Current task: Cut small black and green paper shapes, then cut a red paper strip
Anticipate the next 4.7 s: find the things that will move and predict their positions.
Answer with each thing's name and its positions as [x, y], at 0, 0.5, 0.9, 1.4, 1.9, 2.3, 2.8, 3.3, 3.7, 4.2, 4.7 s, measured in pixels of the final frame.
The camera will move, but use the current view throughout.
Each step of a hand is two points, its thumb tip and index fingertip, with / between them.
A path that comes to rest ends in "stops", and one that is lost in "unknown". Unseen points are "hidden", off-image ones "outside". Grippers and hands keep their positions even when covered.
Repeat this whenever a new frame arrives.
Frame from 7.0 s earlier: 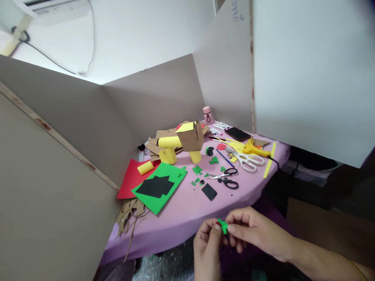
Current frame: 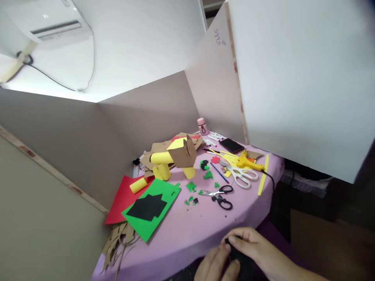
small black paper rectangle: [233, 253] [234, 249] [227, 256] [223, 263] [228, 266] [228, 266] [221, 262] [222, 259] [219, 265] [220, 268] [225, 270]
right hand: [229, 235]/[224, 242] [232, 240]/[237, 260] [231, 257]/[231, 274] [221, 262]/[227, 271] [223, 257]/[230, 272] [222, 255]/[225, 261] [222, 256]/[230, 268] [221, 254]/[231, 266] [220, 267]/[231, 277] [219, 270]/outside [221, 253]/[229, 273]

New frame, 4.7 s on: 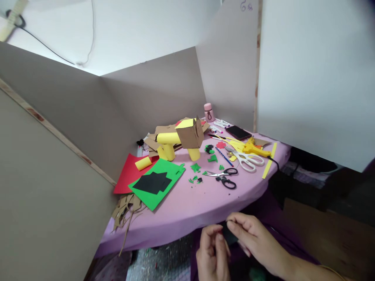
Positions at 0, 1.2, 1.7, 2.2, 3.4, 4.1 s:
left hand: [218, 232]/[219, 229] [225, 235]/[224, 243] [224, 235]/[226, 241] [226, 234]/[225, 232] [226, 234]/[229, 248] [222, 240]/[227, 242]
right hand: [226, 220]/[231, 237] [228, 232]/[236, 244] [228, 234]/[234, 250] [229, 233]/[239, 249] [226, 235]/[237, 246] [233, 215]/[238, 237]

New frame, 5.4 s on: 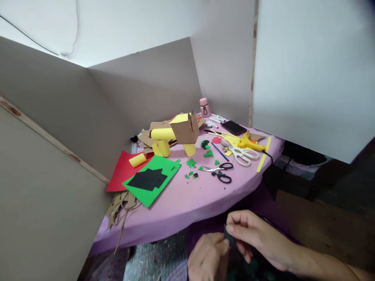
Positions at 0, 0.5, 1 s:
left hand: [223, 243]/[233, 250] [225, 249]/[234, 248] [225, 236]/[224, 243]
right hand: [223, 227]/[233, 239] [224, 229]/[234, 240] [226, 233]/[241, 253]

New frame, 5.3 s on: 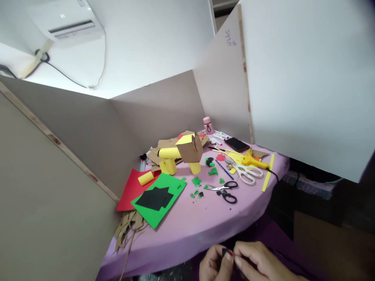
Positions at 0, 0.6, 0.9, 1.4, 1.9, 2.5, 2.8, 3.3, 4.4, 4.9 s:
small black paper rectangle: [226, 253] [235, 252] [240, 252] [233, 260] [227, 251] [235, 252] [233, 251] [235, 254] [221, 251] [216, 246]
black-handled scissors: [223, 190] [223, 190] [223, 190] [223, 190] [223, 190] [223, 190] [223, 190] [223, 190] [224, 187] [231, 226]

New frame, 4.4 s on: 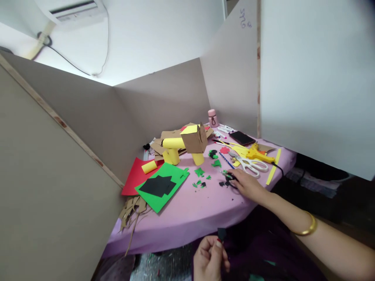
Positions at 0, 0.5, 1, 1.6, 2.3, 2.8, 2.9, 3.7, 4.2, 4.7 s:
small black paper rectangle: [221, 234] [217, 230] [225, 238] [228, 241] [220, 235] [215, 229] [215, 230] [215, 234] stops
black-handled scissors: [226, 176] [233, 212] [231, 221] [230, 222] [234, 217] [228, 252] stops
left hand: [222, 238]/[221, 249] [218, 235]/[219, 243] [226, 241]/[227, 252] [232, 248]/[232, 265] [223, 241]/[221, 249] [219, 237]/[219, 243] [219, 237]/[219, 243] [222, 238]/[221, 250] stops
right hand: [230, 181]/[225, 174] [229, 221]/[228, 210] [229, 243]/[226, 221] [232, 250]/[225, 222] [230, 240]/[223, 218] [233, 279]/[221, 267] [234, 277]/[220, 267] [232, 275]/[223, 270] [233, 279]/[223, 269] outside/[222, 269]

